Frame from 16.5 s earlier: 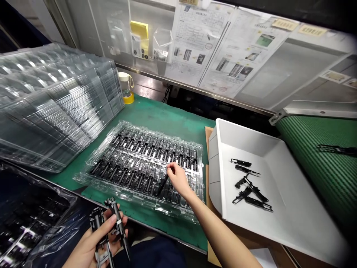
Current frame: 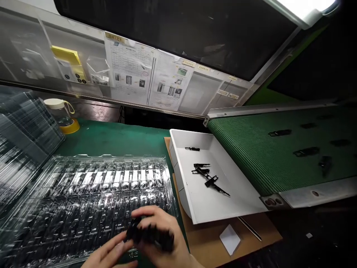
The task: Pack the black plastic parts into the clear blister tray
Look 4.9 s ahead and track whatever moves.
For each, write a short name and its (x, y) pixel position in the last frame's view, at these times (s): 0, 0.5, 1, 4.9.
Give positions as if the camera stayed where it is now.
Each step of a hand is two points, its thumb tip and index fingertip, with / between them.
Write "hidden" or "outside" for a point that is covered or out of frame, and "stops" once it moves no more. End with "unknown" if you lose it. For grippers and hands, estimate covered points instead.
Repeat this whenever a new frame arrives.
long black plastic part: hidden hidden (155, 212) (155, 176)
bunch of black plastic parts: (204, 175) (204, 175) (204, 175) (135, 208)
right hand: (132, 248)/(127, 231) (148, 244)/(150, 205) (155, 190)/(152, 184) (137, 198)/(137, 201)

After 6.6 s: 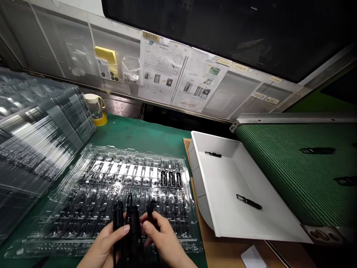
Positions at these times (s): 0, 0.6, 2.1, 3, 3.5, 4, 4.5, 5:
bunch of black plastic parts: (133, 231) (136, 234) (116, 234) (126, 231) (134, 231) (138, 240) (140, 232) (132, 184)
left hand: (131, 222)/(131, 210) (132, 217)/(132, 216) (128, 224)/(121, 226) (130, 227)/(127, 222) (135, 234)/(130, 223) (131, 241)/(129, 232) (132, 236)/(130, 226) (102, 197)/(116, 194)
right hand: (144, 224)/(142, 222) (135, 253)/(137, 227) (150, 231)/(154, 220) (158, 220)/(143, 214) (152, 221)/(146, 217) (144, 245)/(140, 234) (148, 228)/(144, 221) (154, 181)/(149, 176)

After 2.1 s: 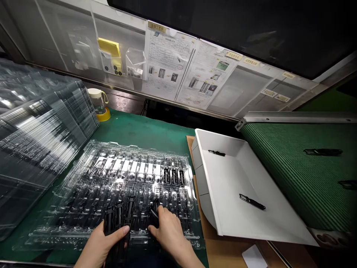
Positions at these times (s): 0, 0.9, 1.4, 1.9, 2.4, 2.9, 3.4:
bunch of black plastic parts: (119, 229) (129, 227) (137, 227) (141, 237) (144, 229) (135, 181) (139, 168)
left hand: (131, 220)/(124, 221) (133, 223)/(130, 218) (138, 231)/(133, 219) (134, 237)/(133, 228) (135, 232)/(133, 222) (106, 193)/(120, 190) (127, 175)/(136, 173)
right hand: (152, 227)/(156, 217) (161, 217)/(146, 210) (155, 219)/(149, 214) (147, 243)/(144, 231) (152, 225)/(148, 218) (157, 179)/(152, 173) (155, 180)/(145, 171)

